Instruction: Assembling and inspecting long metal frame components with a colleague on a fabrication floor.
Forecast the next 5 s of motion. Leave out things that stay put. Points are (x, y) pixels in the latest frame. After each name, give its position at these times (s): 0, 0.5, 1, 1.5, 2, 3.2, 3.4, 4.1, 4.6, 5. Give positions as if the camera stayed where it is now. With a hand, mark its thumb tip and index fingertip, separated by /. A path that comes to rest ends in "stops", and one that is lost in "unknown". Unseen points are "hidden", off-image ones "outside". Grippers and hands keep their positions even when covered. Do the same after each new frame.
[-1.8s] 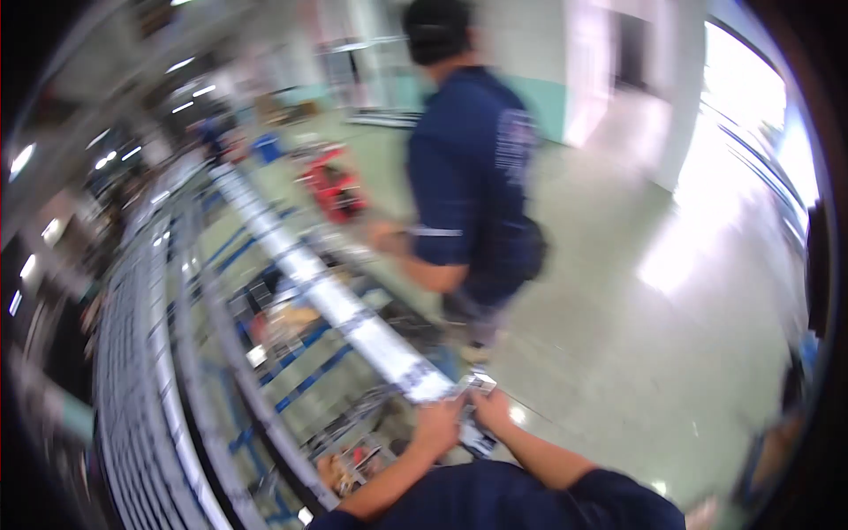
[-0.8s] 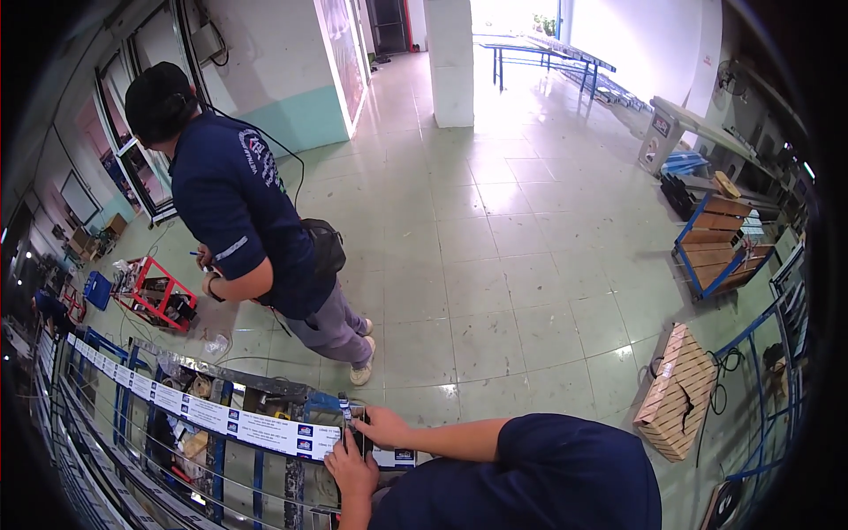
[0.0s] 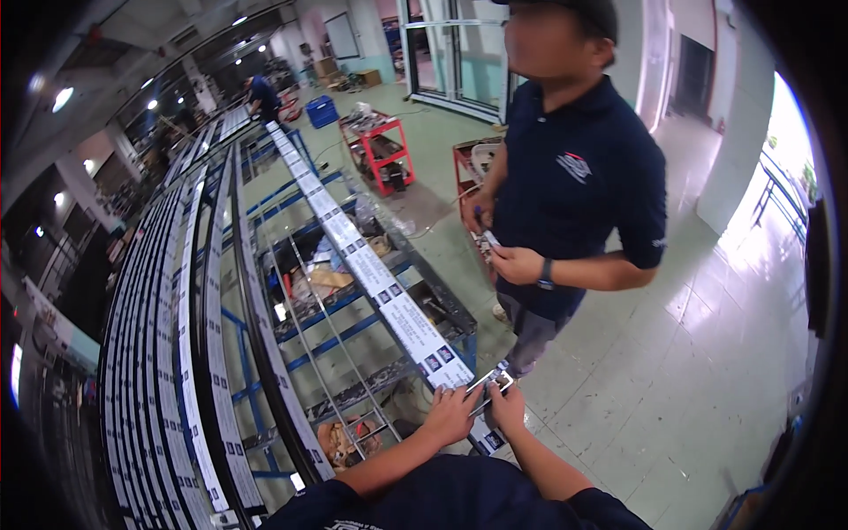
right hand: (492, 384)/(496, 382) (496, 388)/(500, 386) (480, 384)/(490, 385) (476, 400)/(488, 395) (476, 398)/(490, 394) (480, 417)/(498, 398) (480, 421)/(498, 407) (479, 420)/(496, 407) stops

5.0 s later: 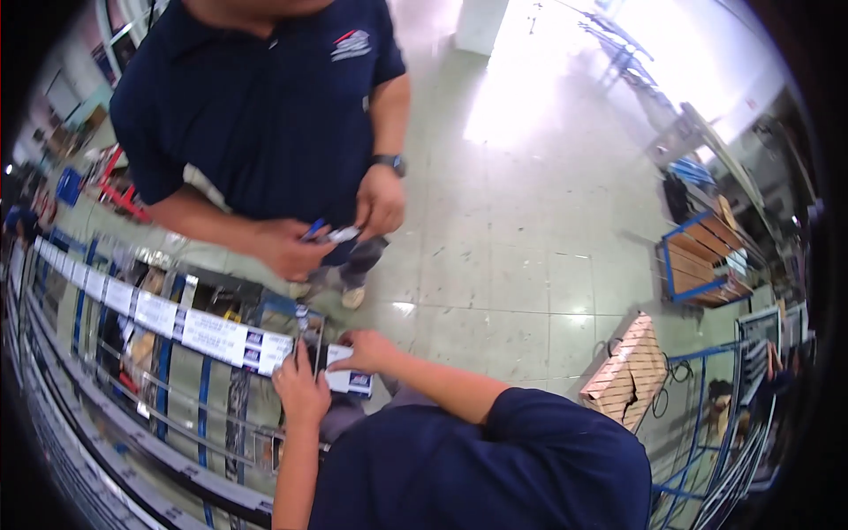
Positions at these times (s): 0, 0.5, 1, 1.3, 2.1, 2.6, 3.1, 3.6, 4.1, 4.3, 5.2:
left hand: (322, 375)/(299, 342) (324, 374)/(300, 341) (328, 368)/(304, 336) (325, 371)/(303, 341) (325, 370)/(304, 339) (324, 370)/(304, 339) (325, 371)/(304, 340) (324, 373)/(291, 347) (327, 380)/(297, 372) stops

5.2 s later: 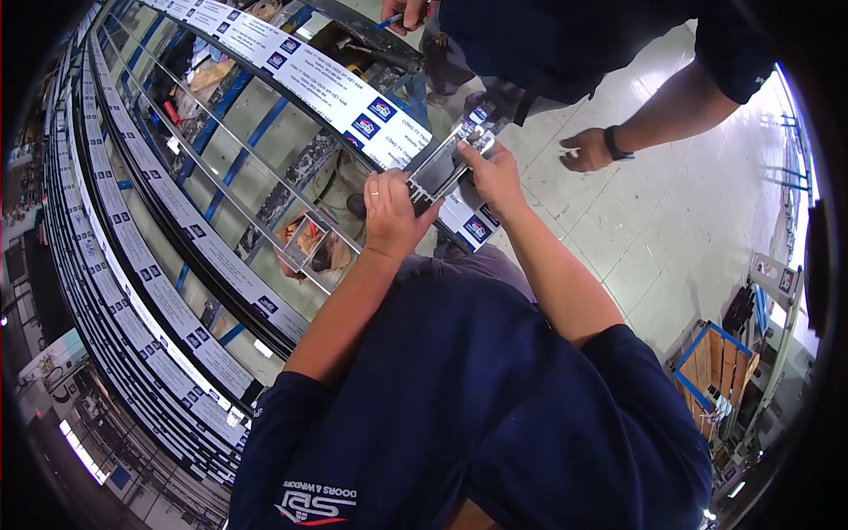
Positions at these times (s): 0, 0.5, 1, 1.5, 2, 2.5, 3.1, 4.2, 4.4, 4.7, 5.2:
left hand: (440, 202)/(408, 172) (440, 202)/(406, 171) (434, 206)/(409, 172) (426, 216)/(407, 172) (427, 215)/(406, 171) (433, 210)/(407, 174) (433, 208)/(411, 170) (439, 201)/(414, 170) stops

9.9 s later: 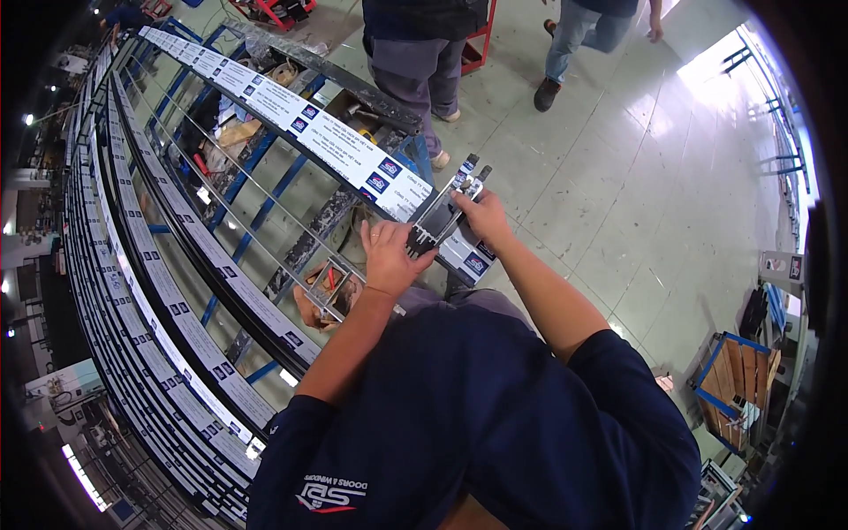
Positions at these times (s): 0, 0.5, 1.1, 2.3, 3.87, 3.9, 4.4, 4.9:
right hand: (453, 196)/(457, 198) (460, 196)/(463, 199) (453, 195)/(460, 206) (485, 236)/(495, 227) (446, 244)/(471, 213) (445, 244)/(471, 213) (465, 208)/(479, 195) (470, 201)/(475, 206)

